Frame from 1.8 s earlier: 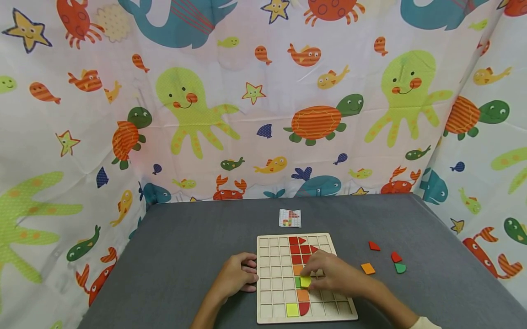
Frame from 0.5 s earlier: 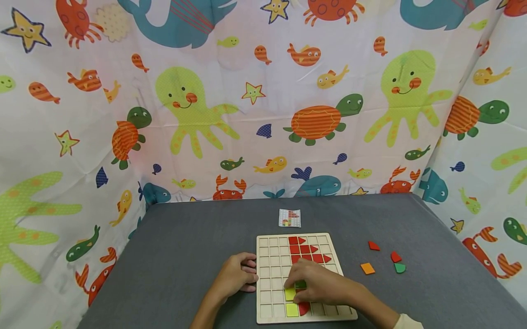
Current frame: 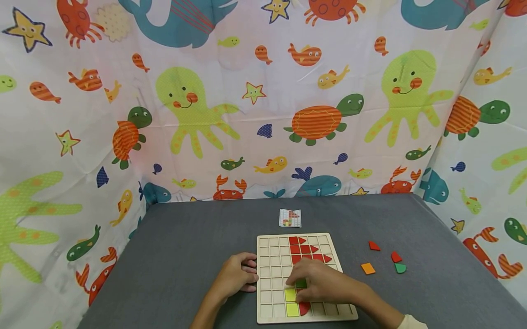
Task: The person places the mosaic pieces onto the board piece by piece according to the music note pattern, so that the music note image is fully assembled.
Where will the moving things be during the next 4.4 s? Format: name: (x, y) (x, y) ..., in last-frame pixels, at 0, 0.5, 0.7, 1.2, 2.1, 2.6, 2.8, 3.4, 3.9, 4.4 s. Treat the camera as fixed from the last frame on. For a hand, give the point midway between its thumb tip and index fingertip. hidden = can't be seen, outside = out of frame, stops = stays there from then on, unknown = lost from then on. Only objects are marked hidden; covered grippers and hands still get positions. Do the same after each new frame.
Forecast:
orange square tile: (368, 269) (368, 269) (368, 269) (368, 269) (368, 269) (367, 269) (362, 269) (338, 271) (317, 276) (297, 286)
right hand: (292, 291) (314, 275) (325, 270) (351, 261) (367, 267) (365, 268) (360, 269) (335, 270) (315, 275) (296, 284)

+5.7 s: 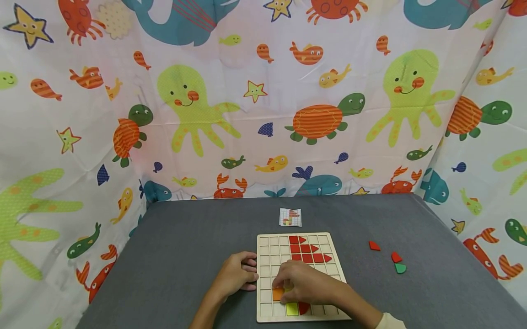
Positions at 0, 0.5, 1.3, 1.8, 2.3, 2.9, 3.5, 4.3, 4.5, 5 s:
green quarter-circle tile: (400, 268) (400, 268) (400, 268) hidden hidden (400, 268) (399, 273) (399, 275) (395, 274) (367, 272)
right hand: (277, 294) (280, 291) (318, 270) (348, 260) (377, 260) (395, 265) (396, 270) (396, 273) (392, 273) (364, 273)

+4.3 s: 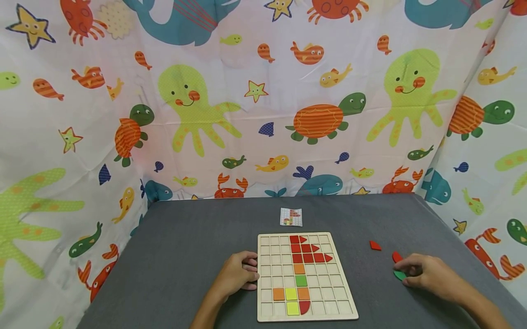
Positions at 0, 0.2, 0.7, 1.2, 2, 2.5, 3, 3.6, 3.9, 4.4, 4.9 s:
green quarter-circle tile: (399, 275) (395, 274) (367, 272) (334, 276) (293, 290) (283, 300) (280, 306) stops
right hand: (397, 273) (393, 273) (365, 273) (331, 276) (291, 291) (282, 303) (279, 308) (281, 306) (290, 295) (326, 269) (362, 255)

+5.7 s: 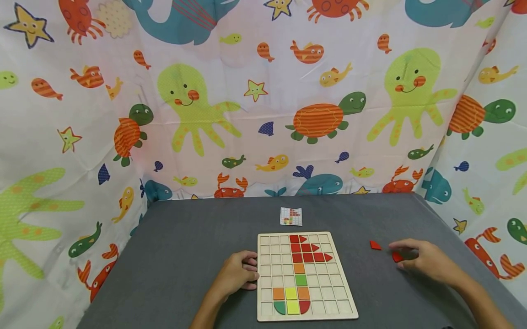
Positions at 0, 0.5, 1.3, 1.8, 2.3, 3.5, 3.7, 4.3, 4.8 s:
red quarter-circle tile: (397, 258) (398, 260) (381, 260) (354, 261) (325, 265) (291, 279) stops
right hand: (391, 255) (397, 257) (378, 261) (352, 263) (324, 267) (291, 280) (290, 280) (290, 279) (305, 269)

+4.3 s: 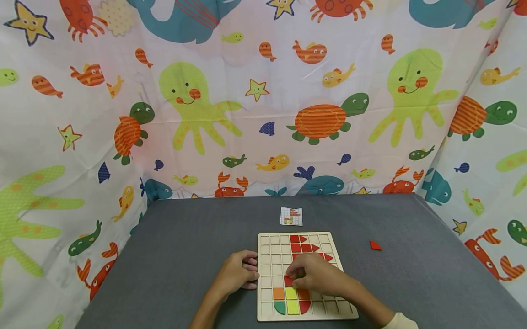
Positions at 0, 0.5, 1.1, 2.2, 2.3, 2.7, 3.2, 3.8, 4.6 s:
red quarter-circle tile: (375, 246) (375, 246) hidden (374, 245) (374, 245) (372, 246) (372, 247) (351, 251) (310, 261)
right hand: (290, 279) (305, 269) (338, 254) (372, 244) (372, 244) (372, 245) (373, 248) (351, 251) (309, 260)

